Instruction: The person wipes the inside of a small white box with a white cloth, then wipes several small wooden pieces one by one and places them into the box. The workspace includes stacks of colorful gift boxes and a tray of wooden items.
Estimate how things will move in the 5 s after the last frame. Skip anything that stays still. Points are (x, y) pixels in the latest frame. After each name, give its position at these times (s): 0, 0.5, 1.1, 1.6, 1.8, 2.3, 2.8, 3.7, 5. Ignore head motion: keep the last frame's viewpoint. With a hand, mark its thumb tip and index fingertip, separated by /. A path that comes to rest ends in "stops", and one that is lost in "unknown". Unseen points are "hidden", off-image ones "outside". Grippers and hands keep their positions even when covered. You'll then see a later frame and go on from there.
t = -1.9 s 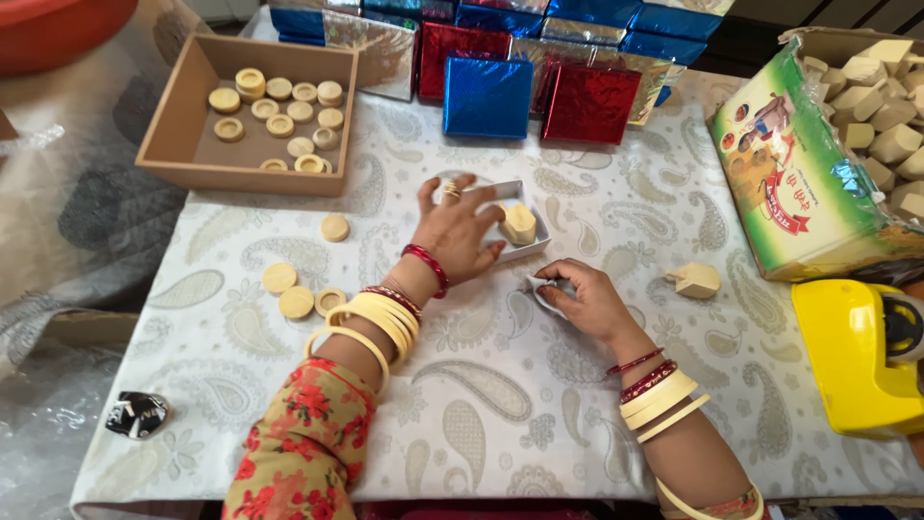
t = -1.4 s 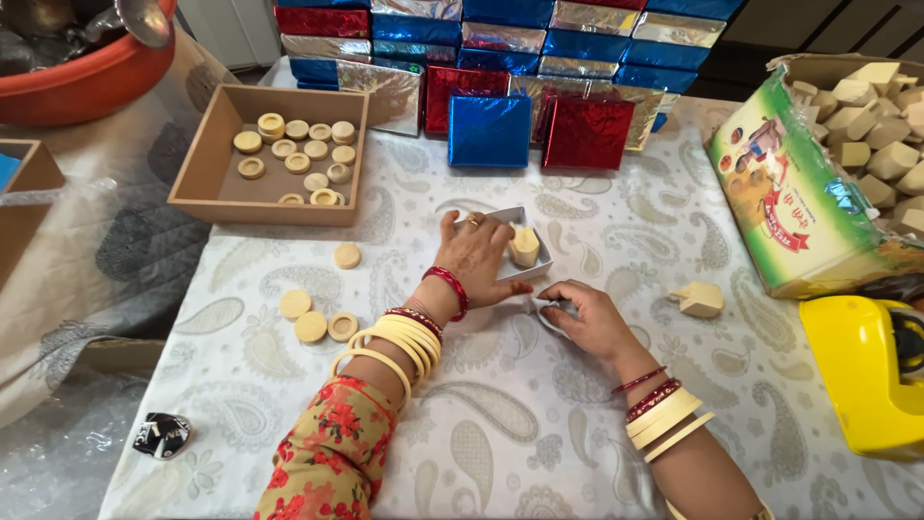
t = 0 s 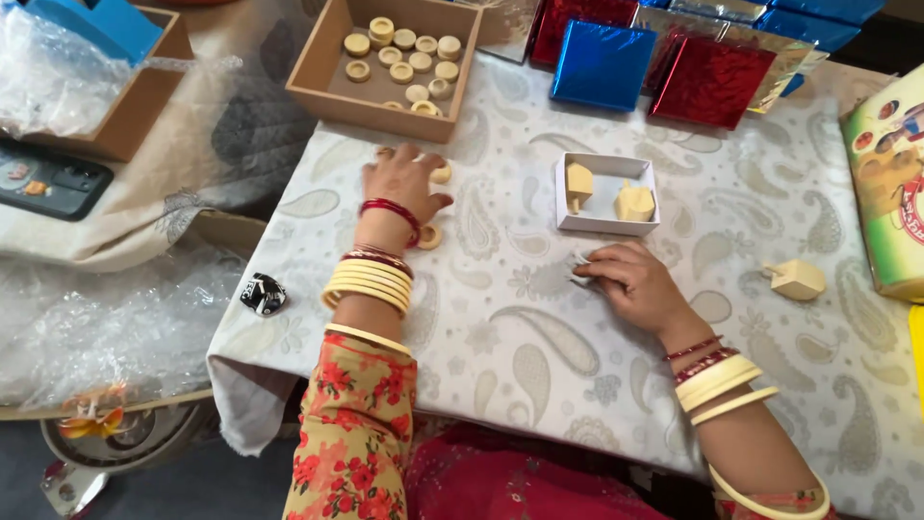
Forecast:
white cloth: (582, 270) (605, 253) (614, 246) (696, 252) (689, 264) (661, 290) (652, 282) (635, 224) (630, 228)
round wooden disc: hidden hidden (569, 250) (673, 282) (673, 282) hidden hidden hidden (627, 254)
round wooden disc: hidden hidden (525, 257) (620, 261) (615, 253) hidden hidden (624, 261) (624, 261)
round wooden disc: (427, 235) (461, 237) hidden hidden hidden hidden (554, 252) stops
left hand: (451, 203)/(440, 163) (457, 258)/(468, 220) (549, 267)/(525, 250) (622, 286)/(630, 253) (614, 273)/(624, 245) (617, 281)/(628, 261) (640, 285)/(651, 250) (626, 239)/(620, 244) (632, 260)/(618, 256)
right hand: (601, 283)/(581, 271) (620, 254)/(599, 231) (626, 250)/(609, 231) (700, 237)/(694, 222) (687, 244)/(681, 233) (653, 308)/(652, 278) (652, 265)/(640, 264) (651, 252)/(642, 215) (648, 254)/(643, 221)

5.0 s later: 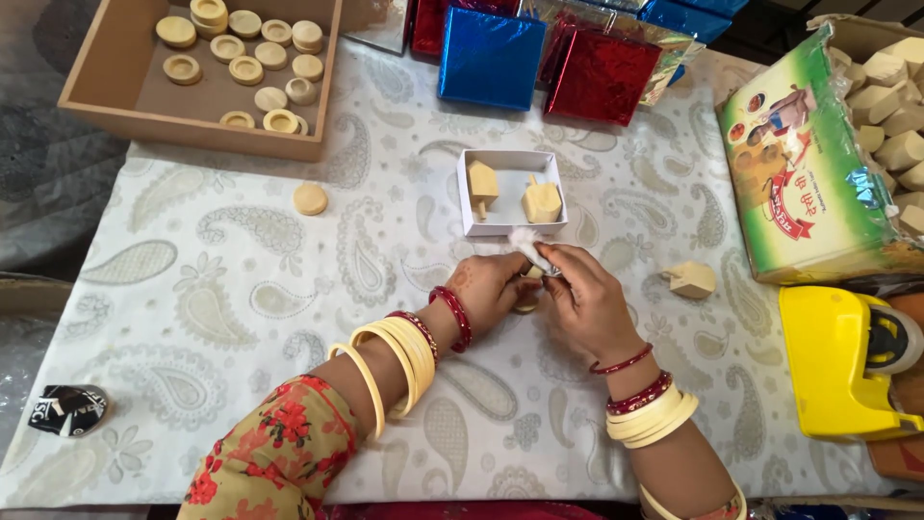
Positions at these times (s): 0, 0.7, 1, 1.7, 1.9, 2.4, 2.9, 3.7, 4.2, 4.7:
white cloth: (531, 250) (537, 238) (532, 248) (536, 239) (533, 243) (539, 242) (561, 258) (541, 245) (606, 227) (572, 231)
round wooden disc: (531, 272) (543, 262) (543, 262) (542, 261) (537, 253) (523, 234) (509, 214) stops
round wooden disc: (524, 303) (524, 303) (524, 303) (524, 303) (524, 303) (524, 303) (524, 303) (524, 303) (540, 275) (555, 248)
left hand: (536, 281)/(523, 276) (530, 280)/(529, 265) (533, 280)/(523, 263) (528, 280)/(527, 261) (535, 281)/(526, 264) (535, 277)/(527, 260) (504, 223)/(498, 212) (511, 205)/(508, 200) (532, 280)/(536, 268) (539, 231)/(545, 230)
right hand: (552, 276)/(544, 243) (554, 270)/(544, 249) (554, 276)/(545, 248) (547, 273)/(537, 247) (555, 277)/(547, 243) (555, 274)/(548, 240) (569, 265)/(559, 254) (559, 257)/(545, 208) (607, 238)/(617, 214) (593, 251)/(592, 227)

